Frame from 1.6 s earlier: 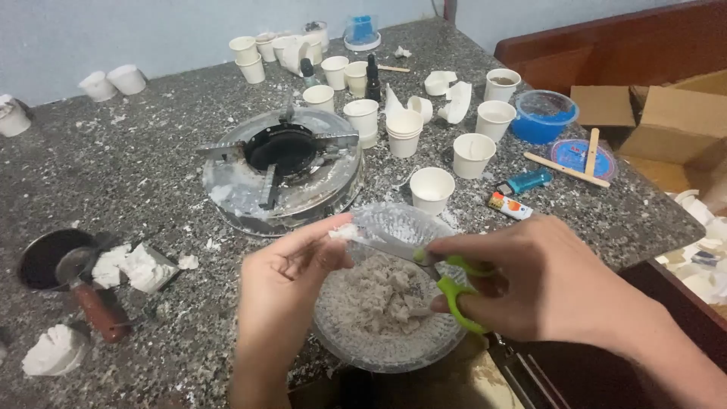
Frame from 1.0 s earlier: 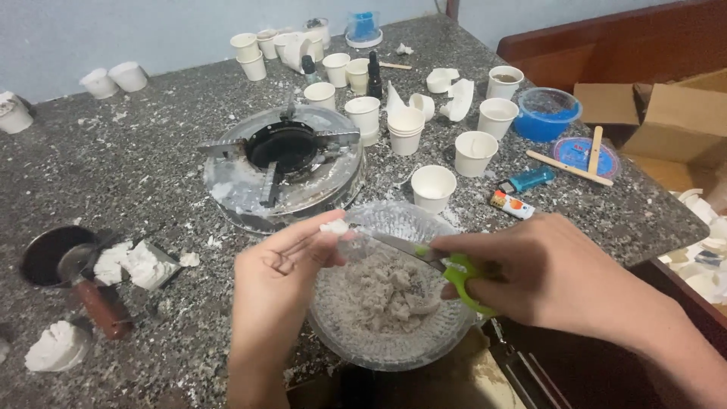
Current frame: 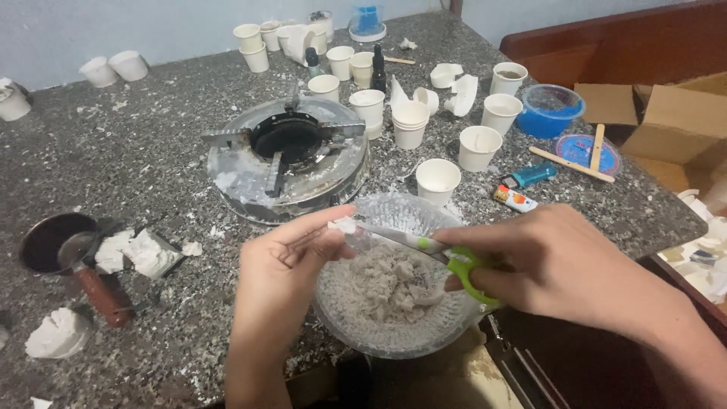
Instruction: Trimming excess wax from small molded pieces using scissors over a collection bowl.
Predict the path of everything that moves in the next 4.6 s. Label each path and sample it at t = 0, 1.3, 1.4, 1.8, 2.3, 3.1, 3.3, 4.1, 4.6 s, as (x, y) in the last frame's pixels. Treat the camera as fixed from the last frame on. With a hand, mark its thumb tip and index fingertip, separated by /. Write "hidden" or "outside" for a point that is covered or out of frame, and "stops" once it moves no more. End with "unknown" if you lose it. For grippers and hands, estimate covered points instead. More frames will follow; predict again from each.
small white wax piece: (343, 225) (347, 223) (352, 223) (356, 233) (347, 225) (350, 232) (339, 224) (354, 234) (354, 219)
left hand: (340, 230)/(351, 207) (346, 229)/(353, 204) (355, 230)/(354, 201) (353, 239)/(361, 213) (344, 229)/(355, 217) (339, 237)/(355, 215) (331, 222)/(341, 210) (344, 229)/(359, 222) (353, 225)/(359, 225)
right hand: (470, 274)/(434, 241) (466, 284)/(441, 248) (463, 287)/(440, 249) (472, 266)/(431, 247) (457, 293)/(442, 254) (464, 271)/(434, 252) (476, 278)/(434, 250) (466, 282)/(438, 257) (443, 305)/(430, 258)

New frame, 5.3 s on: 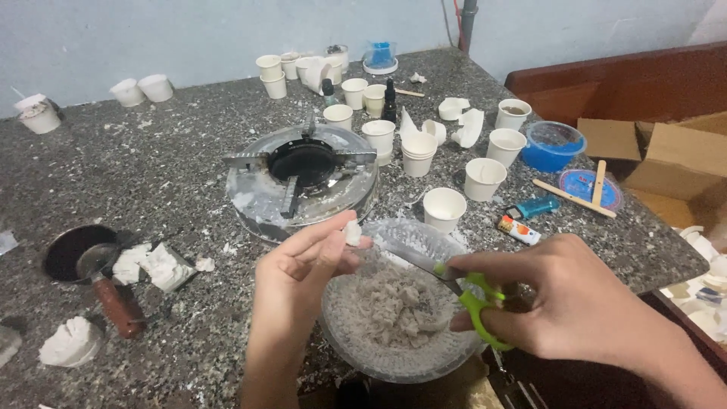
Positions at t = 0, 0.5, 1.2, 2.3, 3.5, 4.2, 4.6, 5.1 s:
green-handled scissors: (448, 276) (437, 280) (439, 284) (442, 281) (441, 282) (443, 284) (435, 288) (448, 284)
small white wax piece: (352, 233) (364, 241) (370, 243) (374, 242) (368, 244) (363, 245) (362, 249) (346, 242)
left hand: (341, 236)/(354, 218) (359, 247)/(362, 224) (366, 247)/(370, 228) (374, 258)/(374, 230) (367, 254)/(370, 229) (364, 254)/(363, 231) (357, 260)/(359, 233) (347, 251)/(346, 228)
right hand: (470, 317)/(446, 274) (465, 307)/(437, 279) (459, 325)/(437, 282) (463, 318)/(438, 276) (463, 316)/(440, 277) (454, 327)/(443, 280) (459, 312)/(433, 280) (467, 318)/(449, 283)

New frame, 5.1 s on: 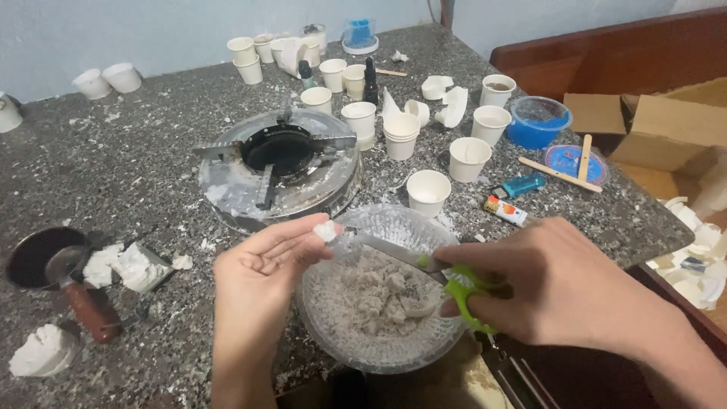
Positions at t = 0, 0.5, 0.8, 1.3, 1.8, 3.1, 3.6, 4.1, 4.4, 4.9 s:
green-handled scissors: (433, 268) (415, 272) (423, 269) (423, 274) (428, 276) (417, 276) (435, 268) (426, 271) (436, 270) (429, 273)
small white wax piece: (326, 231) (347, 238) (338, 237) (341, 241) (333, 238) (341, 245) (337, 240) (345, 242) stops
left hand: (328, 240)/(326, 215) (340, 245)/(345, 220) (338, 245)/(339, 224) (339, 241)/(338, 230) (327, 243)/(327, 229) (344, 253)/(336, 238) (335, 244)/(333, 233) (345, 249)/(341, 235) stops
right hand: (453, 301)/(434, 266) (433, 304)/(413, 266) (443, 286)/(424, 262) (436, 309)/(424, 270) (456, 293)/(427, 276) (436, 300)/(416, 276) (455, 300)/(436, 276) (449, 295)/(426, 271) (466, 296)/(436, 267) (456, 302)/(430, 273)

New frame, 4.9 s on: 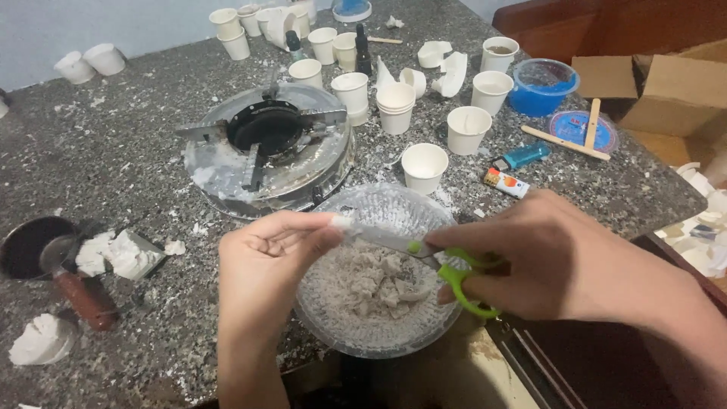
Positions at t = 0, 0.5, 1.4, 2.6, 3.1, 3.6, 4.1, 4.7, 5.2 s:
green-handled scissors: (425, 252) (436, 252) (462, 195) (412, 237) (425, 240) (427, 235) (415, 239) (409, 246) (415, 246)
small white wax piece: hidden hidden hidden (346, 219) (341, 224) (332, 226) (333, 226) (339, 224) (339, 223)
left hand: (341, 233)/(335, 218) (329, 227)/(327, 210) (393, 273)/(396, 272) (351, 232)/(358, 245) (347, 232)/(358, 225) (331, 234)/(338, 241) (333, 234)/(339, 238) (335, 234)/(347, 251) (338, 234)/(346, 232)
right hand: (453, 281)/(426, 252) (456, 293)/(436, 253) (496, 235)/(461, 190) (436, 272)/(410, 235) (456, 271)/(427, 238) (449, 270)/(427, 237) (440, 263)/(418, 237) (440, 268)/(405, 248) (457, 264)/(417, 242)

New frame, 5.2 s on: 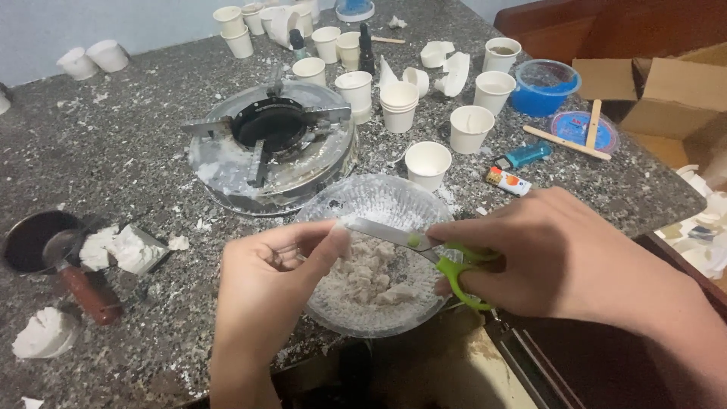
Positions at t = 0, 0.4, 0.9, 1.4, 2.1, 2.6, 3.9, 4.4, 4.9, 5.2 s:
green-handled scissors: (423, 247) (417, 250) (431, 248) (413, 244) (418, 242) (419, 234) (416, 237) (406, 241) stops
left hand: (345, 234)/(353, 233) (345, 237)/(354, 244) (344, 237)/(351, 234) (345, 232)/(355, 230) (353, 235)/(357, 231) (345, 233)/(340, 227) (341, 236)/(336, 228) (335, 232)/(334, 229) (343, 232)/(346, 222) (351, 237)/(354, 233)
right hand: (464, 265)/(424, 243) (455, 268)/(415, 252) (466, 279)/(430, 248) (450, 267)/(410, 243) (431, 284)/(418, 242) (452, 251)/(423, 233) (423, 278)/(414, 246) (411, 291)/(404, 239) (412, 294)/(401, 239) (441, 268)/(405, 237)

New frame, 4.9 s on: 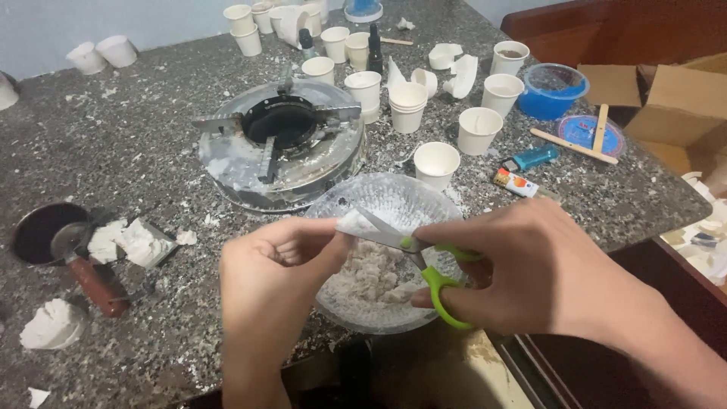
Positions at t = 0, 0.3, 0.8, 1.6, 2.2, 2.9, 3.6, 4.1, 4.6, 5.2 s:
left hand: (354, 232)/(356, 222) (361, 237)/(364, 234) (354, 238)/(350, 232) (357, 231)/(357, 235) (359, 240)/(359, 235) (352, 228)/(350, 208) (357, 242)/(353, 224) (373, 234)/(370, 236) (361, 241)/(358, 228) (353, 234)/(348, 236)
right hand: (422, 295)/(411, 241) (451, 271)/(415, 239) (457, 263)/(420, 250) (448, 270)/(419, 249) (422, 286)/(405, 245) (420, 288)/(413, 258) (444, 270)/(413, 253) (436, 267)/(415, 250) (447, 276)/(416, 262) (441, 276)/(422, 253)

